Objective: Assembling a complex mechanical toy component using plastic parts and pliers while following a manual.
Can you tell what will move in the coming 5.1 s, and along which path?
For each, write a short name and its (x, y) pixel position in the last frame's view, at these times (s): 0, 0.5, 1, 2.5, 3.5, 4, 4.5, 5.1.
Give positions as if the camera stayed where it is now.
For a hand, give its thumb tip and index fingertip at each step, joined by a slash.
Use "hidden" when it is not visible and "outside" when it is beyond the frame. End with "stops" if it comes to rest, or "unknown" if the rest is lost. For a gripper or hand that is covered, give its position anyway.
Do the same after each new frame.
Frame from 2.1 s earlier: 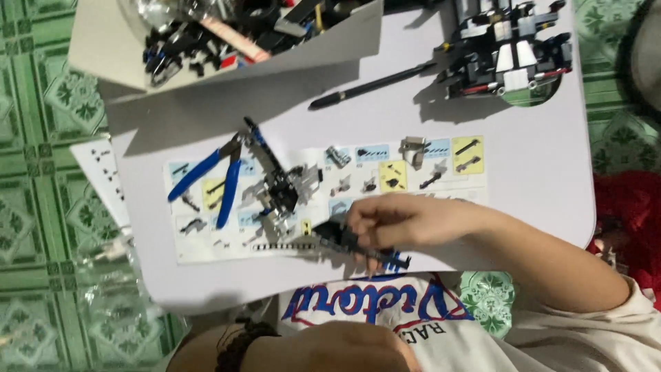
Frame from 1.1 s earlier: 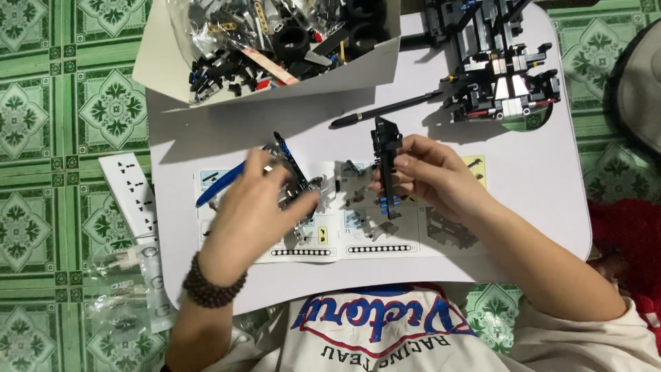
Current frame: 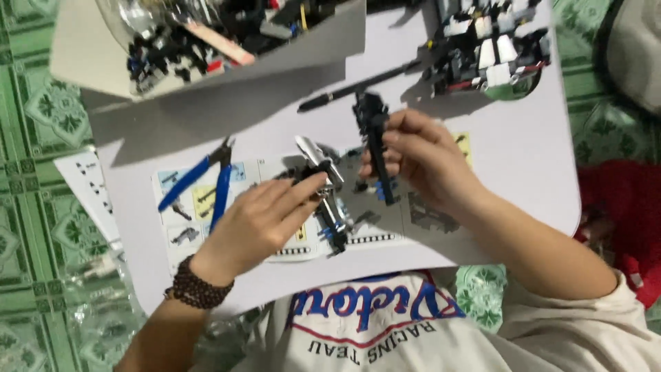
long black brick assembly with blue pins: (375, 143) (379, 135) (389, 144) (375, 150) (376, 151) (373, 152) (374, 149) (371, 154)
black and silver brick assembly with curved arch: (327, 196) (340, 182) (348, 191) (327, 184) stops
small silver brick assembly: hidden (302, 180) (339, 135) hidden hidden hidden hidden hidden
left hand: (303, 208)/(314, 197) (300, 193)/(280, 135) (342, 152)/(329, 116) (315, 183)/(318, 161) (311, 188)/(316, 142) (309, 191)/(317, 141) (315, 193)/(318, 138) (312, 189)/(328, 151)
right hand: (388, 138)/(382, 137) (395, 134)/(391, 131) (404, 151)/(387, 139) (391, 143)/(378, 144) (389, 144)/(375, 148) (386, 145)/(371, 146) (387, 144)/(372, 143) (387, 152)/(377, 145)

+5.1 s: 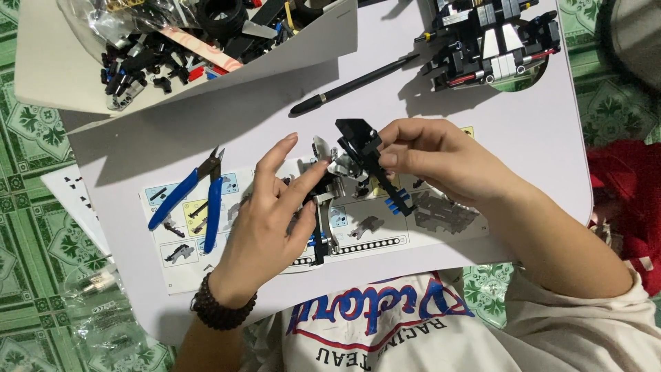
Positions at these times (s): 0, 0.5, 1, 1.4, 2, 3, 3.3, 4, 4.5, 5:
long black brick assembly with blue pins: (371, 162) (369, 164) (358, 197) (377, 155) (392, 134) (366, 156) (363, 164) (359, 151) stops
black and silver brick assembly with curved arch: (324, 200) (329, 197) (330, 197) (330, 197) (330, 197) (332, 201) (339, 204) (330, 210) (333, 213) (338, 212)
small silver brick assembly: hidden hidden (320, 206) (307, 211) (311, 195) (300, 195) (301, 185) (297, 195) (299, 201) hidden
left hand: (310, 203)/(324, 163) (327, 210)/(318, 166) (320, 216)/(322, 189) (288, 201)/(300, 194) (292, 206)/(288, 177) (287, 187)/(297, 157) (287, 191)/(300, 168) (284, 189)/(284, 159) (289, 192)/(294, 166) (321, 224)/(325, 201)
right hand: (387, 159)/(376, 152) (384, 164)/(375, 153) (373, 196)/(354, 195) (396, 147)/(374, 156) (409, 129)/(378, 139) (379, 153)/(374, 157) (378, 160)/(354, 167) (370, 146)/(347, 152) stops

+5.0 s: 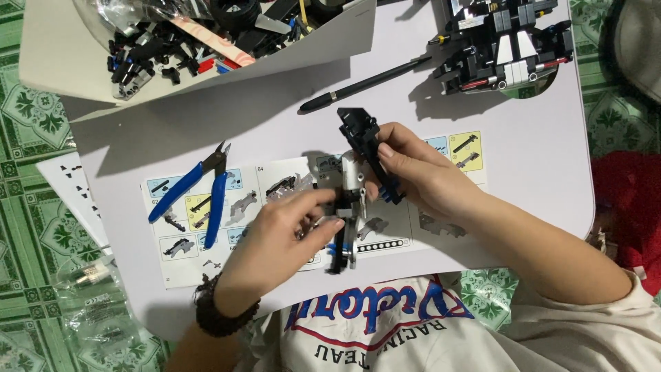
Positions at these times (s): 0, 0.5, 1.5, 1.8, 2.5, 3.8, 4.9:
long black brick assembly with blue pins: (368, 151) (368, 152) (373, 150) (375, 142) (374, 182) (333, 263) (332, 268)
black and silver brick assembly with curved arch: (347, 212) (350, 212) (348, 201) (352, 199) (359, 189) stops
small silver brick assembly: hidden hidden hidden hidden (279, 214) (313, 265) (315, 268)
left hand: (330, 224)/(333, 200) (344, 221)/(341, 205) (338, 215)/(336, 189) (322, 210)/(330, 190) (265, 186)/(268, 165) (298, 240)/(301, 230) (302, 242)/(306, 234)
right hand: (384, 150)/(359, 152) (381, 150)/(373, 157) (387, 149)/(376, 152) (393, 149)/(378, 140) (392, 184)/(369, 182) (345, 257)/(340, 263) (342, 260)/(338, 264)

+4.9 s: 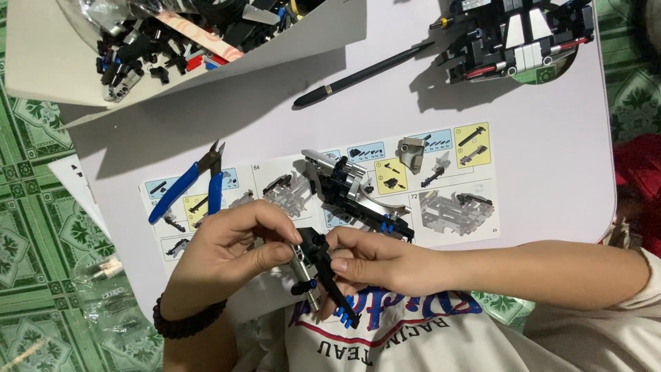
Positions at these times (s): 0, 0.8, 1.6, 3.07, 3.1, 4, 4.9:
long black brick assembly with blue pins: (325, 273) (326, 274) (325, 275) (338, 241) (338, 241) (336, 237) (340, 235)
small silver brick assembly: (305, 276) (303, 277) (298, 275) (306, 238) (305, 238) (304, 234) (310, 236)
left hand: (291, 249)/(296, 240) (290, 249)/(298, 243) (278, 251)/(286, 245) (304, 254)/(299, 186) (304, 254)/(299, 185) (302, 249)/(303, 183) (305, 261)/(314, 214)
right hand: (335, 265)/(332, 268) (334, 265)/(333, 274) (341, 270)/(334, 264) (353, 245)/(333, 236) (353, 245)/(333, 236) (355, 243)/(335, 235) (358, 238)/(341, 231)

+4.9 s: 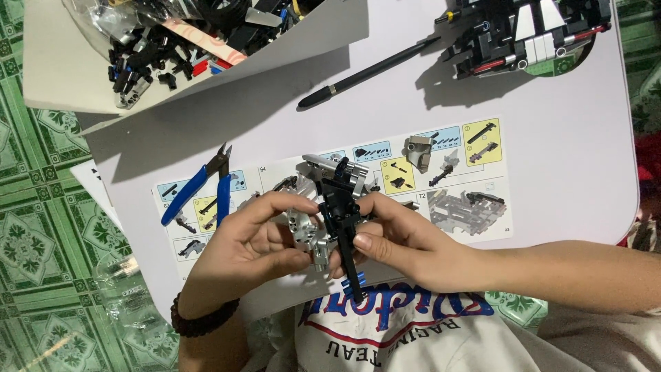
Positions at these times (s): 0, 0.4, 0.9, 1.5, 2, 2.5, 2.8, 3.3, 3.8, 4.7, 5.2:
long black brick assembly with blue pins: (344, 236) (343, 239) (344, 237) (347, 235) (344, 235) (347, 246) (346, 238) (346, 237) (349, 240) (352, 244) (352, 251)
small silver brick assembly: (313, 237) (319, 241) (322, 242) (325, 248) (328, 248) (313, 244) (309, 235) (313, 238) (313, 248) (320, 251) (334, 259)
left hand: (308, 262)/(318, 214) (319, 266)/(319, 221) (324, 271)/(315, 221) (331, 275)/(320, 227) (333, 275)/(320, 228) (312, 259)/(309, 216) (307, 247)/(309, 203) (299, 244)/(314, 206) (303, 245)/(314, 229) (318, 243)/(321, 228) (334, 253)/(333, 242)
right hand: (362, 238)/(345, 232) (359, 243)/(348, 235) (358, 244)/(355, 238) (364, 244)/(369, 241) (358, 242)/(358, 238) (356, 259)/(326, 233) (360, 245)/(332, 206) (363, 241)/(338, 192) (365, 239)/(340, 214) (366, 240)/(347, 227) (363, 255)/(347, 236)

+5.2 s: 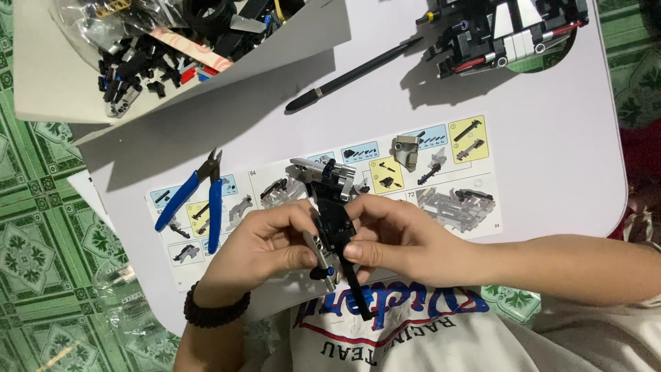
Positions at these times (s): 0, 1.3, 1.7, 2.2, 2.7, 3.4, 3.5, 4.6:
long black brick assembly with blue pins: (340, 251) (356, 259) (355, 261) (352, 249) (345, 236) (347, 237) (348, 237) (356, 247)
small silver brick assembly: (322, 259) (329, 251) (321, 261) (324, 260) (323, 257) (319, 255) (318, 255) (322, 240)
left hand: (321, 253)/(321, 243) (322, 236)/(321, 225) (320, 242)/(317, 231) (319, 251)/(309, 240) (319, 246)/(308, 214) (315, 242)/(314, 218) (313, 239)/(313, 217) (313, 215)/(316, 197)
right hand: (350, 255)/(335, 236) (353, 231)/(345, 234) (352, 239)/(342, 239) (356, 255)/(348, 241) (356, 251)/(333, 224) (361, 255)/(338, 234) (360, 255)/(339, 231) (357, 231)/(361, 231)

